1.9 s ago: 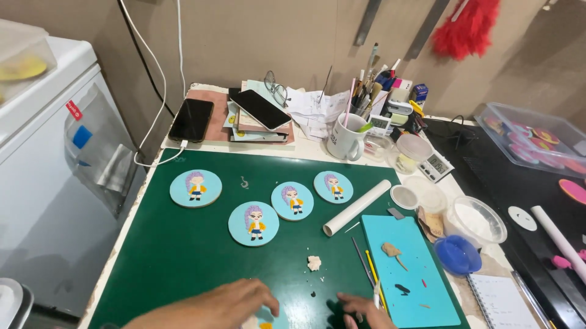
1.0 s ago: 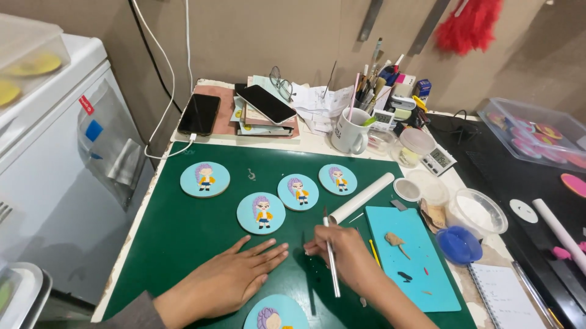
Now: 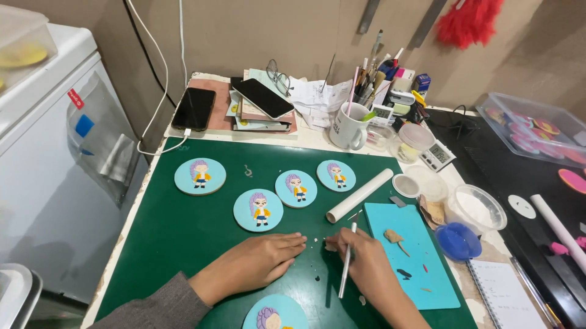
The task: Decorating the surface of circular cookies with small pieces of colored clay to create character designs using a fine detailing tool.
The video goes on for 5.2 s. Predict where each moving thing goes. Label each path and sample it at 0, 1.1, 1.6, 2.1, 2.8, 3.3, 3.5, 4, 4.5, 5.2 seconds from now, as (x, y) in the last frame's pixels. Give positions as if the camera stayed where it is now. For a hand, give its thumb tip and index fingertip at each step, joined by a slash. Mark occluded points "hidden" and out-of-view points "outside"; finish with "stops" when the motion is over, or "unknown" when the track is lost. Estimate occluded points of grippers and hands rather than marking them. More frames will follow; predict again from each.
silver craft knife: (347, 260) (335, 303) (387, 312) (433, 320) (436, 293) (492, 255) (509, 263) (500, 277) (385, 323) (370, 320)
thin purple paintbrush: (367, 253) (367, 253) (367, 253) (367, 253) (436, 265) (503, 233) (516, 237) (495, 242) (361, 258) (339, 260)
left hand: (290, 263)/(305, 248) (279, 248)/(301, 243) (293, 267)/(304, 264) (269, 326)/(311, 304) (276, 318)/(327, 284) (273, 312)/(328, 277) (269, 314)/(326, 272) (281, 309)/(328, 283) outside/(329, 286) (277, 313)/(326, 284)
right hand: (337, 252)/(346, 256) (311, 302)/(319, 301) unknown

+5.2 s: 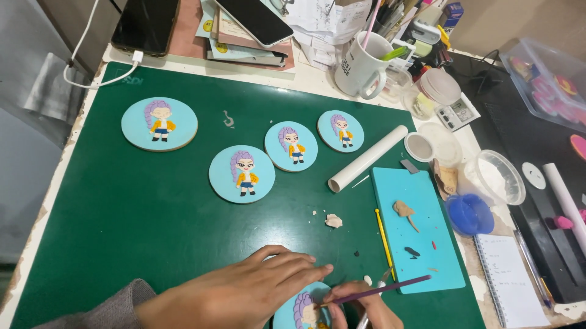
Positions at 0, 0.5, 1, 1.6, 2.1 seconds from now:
thin purple paintbrush: (375, 291) (378, 306) (378, 308) (384, 300) (385, 300)
left hand: (266, 302)/(326, 272) (274, 308)/(328, 272) (274, 308)/(328, 272) (276, 314)/(327, 272) (285, 325)/(328, 271)
right hand: (325, 298)/(329, 290) (322, 311)/(328, 300) (322, 316)/(332, 303) (330, 310)/(336, 300) (329, 308)/(335, 299)

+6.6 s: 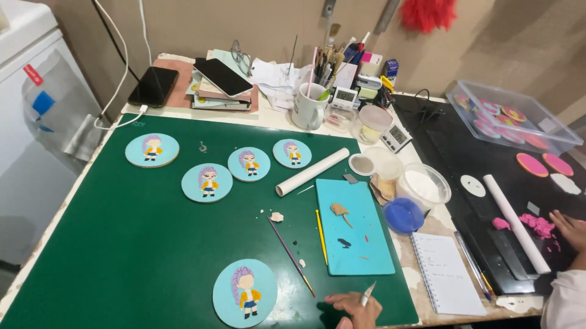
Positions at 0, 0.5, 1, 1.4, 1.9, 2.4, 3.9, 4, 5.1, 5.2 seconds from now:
silver craft knife: (366, 296) (372, 301) (396, 281) (386, 257) (372, 269) (355, 278) (367, 281) (366, 283) (364, 286) (362, 288)
tiny red clay piece: (366, 239) (366, 239) (366, 239) (366, 239) (354, 248) hidden hidden hidden (335, 249) (335, 249)
right hand: (347, 313)/(337, 304) (343, 309)/(334, 311) (381, 253)/(387, 267) (374, 240)/(384, 252) (354, 253)/(369, 263) (340, 266)/(350, 278) (350, 263)/(362, 280) (351, 262)/(362, 280) (349, 269)/(351, 288) (347, 268)/(350, 290)

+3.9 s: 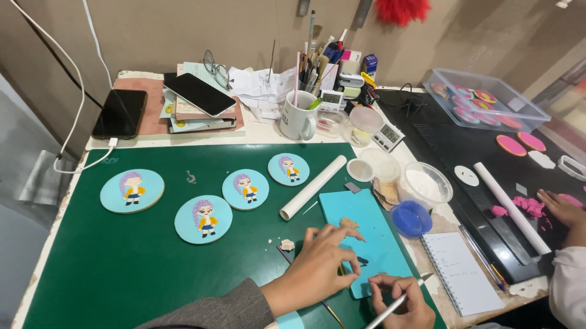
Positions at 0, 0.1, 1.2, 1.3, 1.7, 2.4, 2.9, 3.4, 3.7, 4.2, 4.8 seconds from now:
silver craft knife: (396, 304) (395, 306) (394, 311) (392, 313) (394, 319) (394, 309) (389, 312) stops
left hand: (357, 276)/(353, 281) (359, 277)/(355, 281) (261, 317)/(264, 308) (256, 311)/(263, 305) (255, 308)/(261, 302) (254, 308)/(260, 308) stops
right hand: (373, 286)/(390, 303) (373, 285)/(390, 303) (373, 292)/(381, 315) (372, 292)/(381, 317) (372, 302)/(383, 328) (371, 304)/(364, 291) (360, 314)/(364, 309) (363, 304)/(375, 326) (364, 311)/outside (372, 311)/outside (370, 312)/outside

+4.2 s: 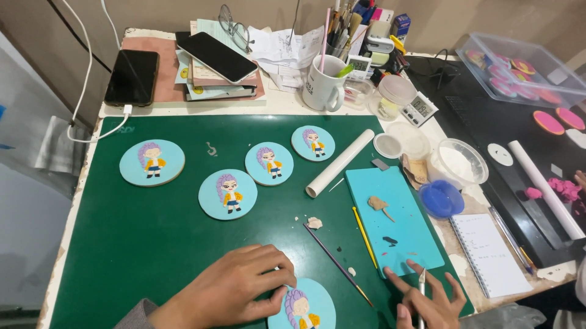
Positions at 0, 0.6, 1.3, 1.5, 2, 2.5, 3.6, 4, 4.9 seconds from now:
right hand: (402, 292)/(405, 315) (400, 293)/(406, 312) (402, 270)/(417, 284) (408, 273)/(416, 294) (408, 284)/(394, 289) (401, 282)/(391, 271) (397, 282)/(387, 282) (410, 273)/(405, 290) (392, 281)/(405, 300)

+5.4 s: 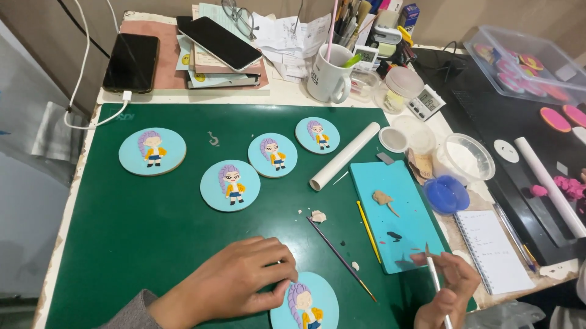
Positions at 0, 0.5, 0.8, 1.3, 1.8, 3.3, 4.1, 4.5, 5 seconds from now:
silver craft knife: (438, 288) (451, 292) (445, 292) (432, 281) (438, 291) (414, 302) (414, 302) (413, 304) (361, 323)
left hand: (289, 280)/(289, 282) (288, 278)/(288, 282) (289, 278)/(289, 281) (288, 281)/(289, 283) (287, 279)/(287, 282) (287, 278)/(288, 280) (288, 278)/(287, 282) (288, 280)/(289, 282) (290, 317)/(291, 298)
right hand: (448, 289)/(438, 258) (422, 269)/(423, 277) (408, 273)/(432, 295) (401, 257)/(424, 272) (414, 260)/(432, 283) (402, 283)/(404, 283) (400, 280)/(403, 283) (396, 282)/(399, 282) (345, 311)/(351, 317)

